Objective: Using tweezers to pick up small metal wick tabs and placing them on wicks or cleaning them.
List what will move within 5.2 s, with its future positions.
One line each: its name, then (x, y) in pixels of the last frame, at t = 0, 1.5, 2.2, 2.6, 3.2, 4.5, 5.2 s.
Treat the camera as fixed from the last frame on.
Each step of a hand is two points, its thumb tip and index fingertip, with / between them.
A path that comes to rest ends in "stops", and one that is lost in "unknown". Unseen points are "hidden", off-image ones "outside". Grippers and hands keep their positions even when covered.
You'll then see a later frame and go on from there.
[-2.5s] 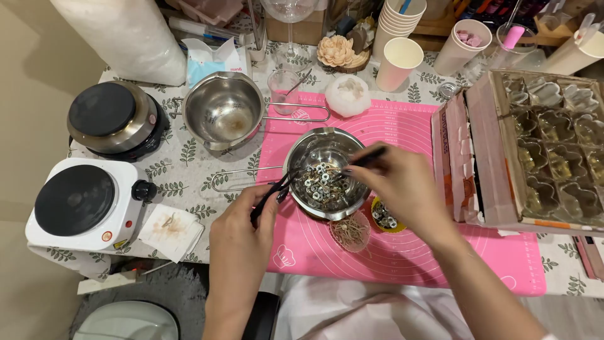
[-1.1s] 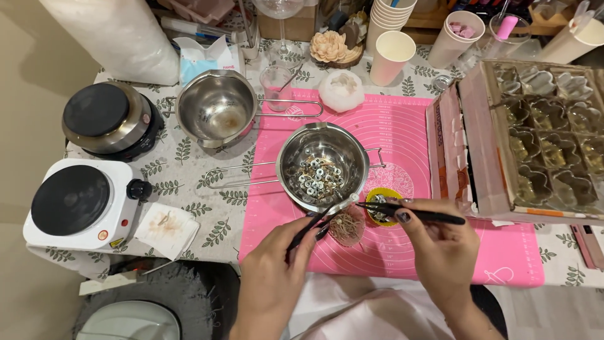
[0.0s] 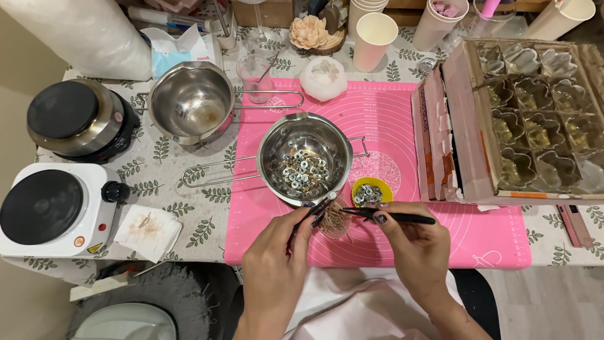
black curved-tip tweezers: (307, 219) (314, 211) (314, 212) (314, 211) (314, 212) (341, 202) (295, 162)
black tweezers: (389, 215) (390, 204) (396, 201) (390, 200) (401, 197) (413, 223) (430, 223)
small round metal wick tab: (332, 195) (329, 195) (330, 194) (330, 196) (328, 196) (359, 190) hidden
left hand: (309, 223)/(303, 210) (307, 224)/(303, 213) (306, 222)/(303, 213) (307, 224)/(303, 213) (305, 223)/(301, 212) (331, 214)/(329, 200) (315, 189)/(311, 184)
right hand: (382, 220)/(384, 209) (383, 210)/(388, 198) (390, 205)/(394, 195) (382, 204)/(386, 194) (396, 198)/(400, 191) (412, 227)/(411, 215) (427, 228)/(430, 214)

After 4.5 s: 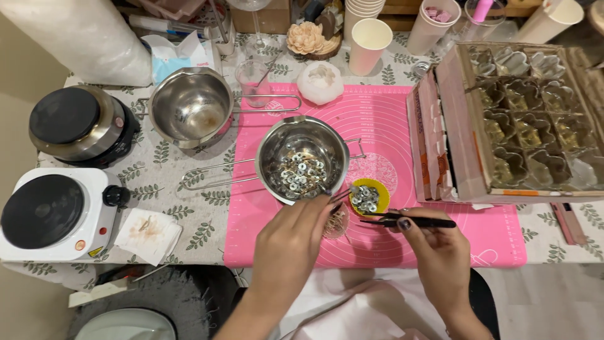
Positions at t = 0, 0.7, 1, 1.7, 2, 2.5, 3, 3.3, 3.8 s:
black curved-tip tweezers: (336, 200) (291, 163) (275, 149) (220, 187) (192, 203) (206, 202) (227, 194) (237, 186) (237, 189)
black tweezers: (408, 221) (424, 221) (414, 210) (395, 190) (352, 164) (303, 163) (330, 148) (374, 195) (358, 168)
left hand: (327, 212)/(324, 199) (310, 189)/(307, 183) (264, 171)/(270, 162) (216, 193)/(212, 185) (190, 209)/(187, 199) (205, 210)/(200, 198) (224, 202)/(219, 191) (234, 196)/(228, 185) (236, 198)/(231, 188)
right hand: (407, 225)/(405, 213) (421, 226)/(424, 213) (404, 218)/(412, 202) (391, 200)/(401, 183) (351, 177)/(353, 157) (302, 176)/(298, 159) (327, 159)/(327, 146) (363, 208)/(364, 189) (357, 180)/(358, 162)

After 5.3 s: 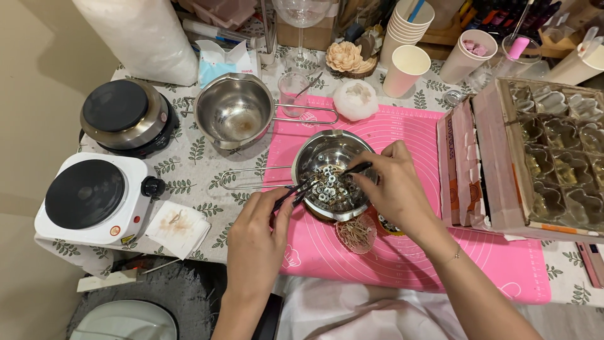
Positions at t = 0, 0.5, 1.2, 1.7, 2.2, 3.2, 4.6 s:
black curved-tip tweezers: (293, 194) (293, 194) (292, 193) (301, 193) (310, 189) (285, 189) (337, 188)
black tweezers: (357, 169) (360, 168) (370, 163) (381, 165) (374, 165) (340, 179) (373, 198)
left hand: (289, 202)/(284, 192) (290, 202)/(284, 192) (289, 201)/(284, 192) (301, 193)/(295, 190) (307, 193)/(309, 196) (287, 194)/(282, 190) (330, 199)/(333, 210)
right hand: (355, 181)/(353, 164) (358, 179)/(356, 164) (369, 174)/(366, 158) (377, 177)/(379, 159) (372, 176)/(371, 158) (340, 190)/(334, 177) (396, 219)/(388, 212)

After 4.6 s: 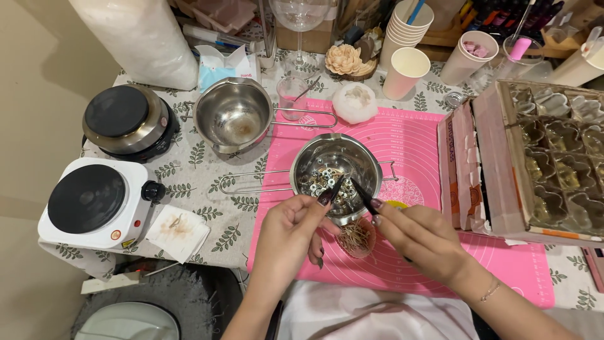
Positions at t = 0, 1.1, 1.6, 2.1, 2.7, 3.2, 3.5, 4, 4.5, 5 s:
black curved-tip tweezers: (332, 193) (325, 192) (321, 199) (398, 215) (322, 211) (253, 207) (155, 250) (146, 249) (294, 290) (425, 258)
black tweezers: (368, 202) (389, 188) (418, 238) (448, 254) (464, 252) (363, 175) (389, 186) (420, 207) (506, 247) (552, 292)
stained folded white tissue: (177, 231) (177, 231) (177, 231) (177, 231) (177, 231) (177, 231) (177, 231) (178, 230) (341, 289) (431, 267)
small round metal wick tab: (347, 176) (335, 172) (332, 176) (412, 206) hidden hidden hidden hidden hidden hidden
left hand: (324, 203)/(328, 214) (322, 205)/(319, 212) (318, 206)/(320, 212) (388, 224)/(379, 226) (381, 220)/(367, 218) (256, 213)/(249, 202) (173, 246)/(153, 241) (168, 248)/(152, 251) (309, 286)/(306, 271) (418, 262)/(408, 232)
right hand: (391, 224)/(383, 217) (387, 195)/(393, 182) (418, 246)/(421, 234) (449, 262)/(449, 248) (465, 261)/(468, 246) (363, 186)/(363, 169) (389, 197)/(392, 180) (419, 217)/(427, 200) (501, 256)/(514, 242) (551, 301)/(563, 287)

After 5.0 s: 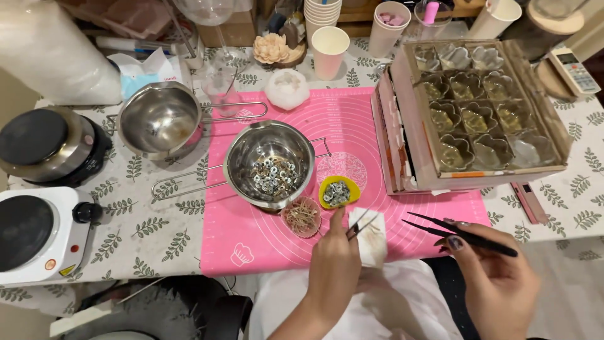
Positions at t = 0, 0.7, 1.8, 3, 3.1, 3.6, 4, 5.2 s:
black curved-tip tweezers: (356, 229) (314, 232) (176, 204) (193, 202) (189, 206) (192, 205) (192, 210) (355, 228)
black tweezers: (461, 235) (408, 196) (270, 137) (266, 142) (268, 142) (266, 145) (267, 144) (393, 220)
stained folded white tissue: (369, 236) (359, 225) stops
left hand: (350, 234)/(338, 207) (313, 244)/(311, 222) (178, 214)/(175, 202) (193, 215)/(192, 204) (192, 215)/(189, 204) (195, 216)/(192, 205) (195, 216)/(192, 205) (345, 247)/(340, 241)
right hand: (460, 244)/(469, 229) (407, 205)/(417, 190) (269, 144)/(267, 132) (265, 152)/(261, 139) (268, 151)/(265, 140) (269, 153)/(264, 141) (268, 155)/(262, 143) (396, 225)/(395, 214)

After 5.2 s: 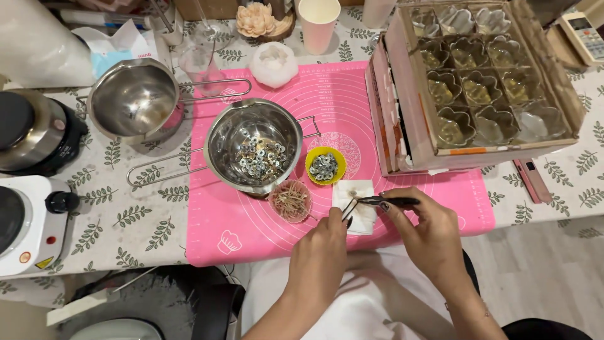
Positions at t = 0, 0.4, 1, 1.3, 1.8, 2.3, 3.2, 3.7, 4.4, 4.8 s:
black curved-tip tweezers: (347, 211) (345, 210) (344, 207) (343, 207) (337, 208) (336, 207) (333, 207) (334, 206) (285, 207) (266, 220)
black tweezers: (387, 201) (392, 201) (381, 204) (379, 197) (382, 201) (381, 202) (382, 206) (390, 195) (355, 175) (368, 160)
left hand: (338, 231)/(333, 224) (342, 225)/(332, 223) (326, 238)/(328, 218) (325, 239)/(330, 221) (330, 231)/(325, 220) (324, 223)/(322, 220) (328, 215)/(322, 214) (326, 216)/(321, 216) (280, 221)/(275, 216) (264, 229)/(257, 220)
right hand: (390, 206)/(389, 194) (393, 209)/(392, 197) (385, 212)/(380, 196) (384, 206)/(379, 190) (386, 207)/(383, 192) (386, 209)/(382, 192) (387, 211)/(385, 200) (388, 200)/(390, 188) (358, 181)/(357, 166) (365, 169)/(368, 152)

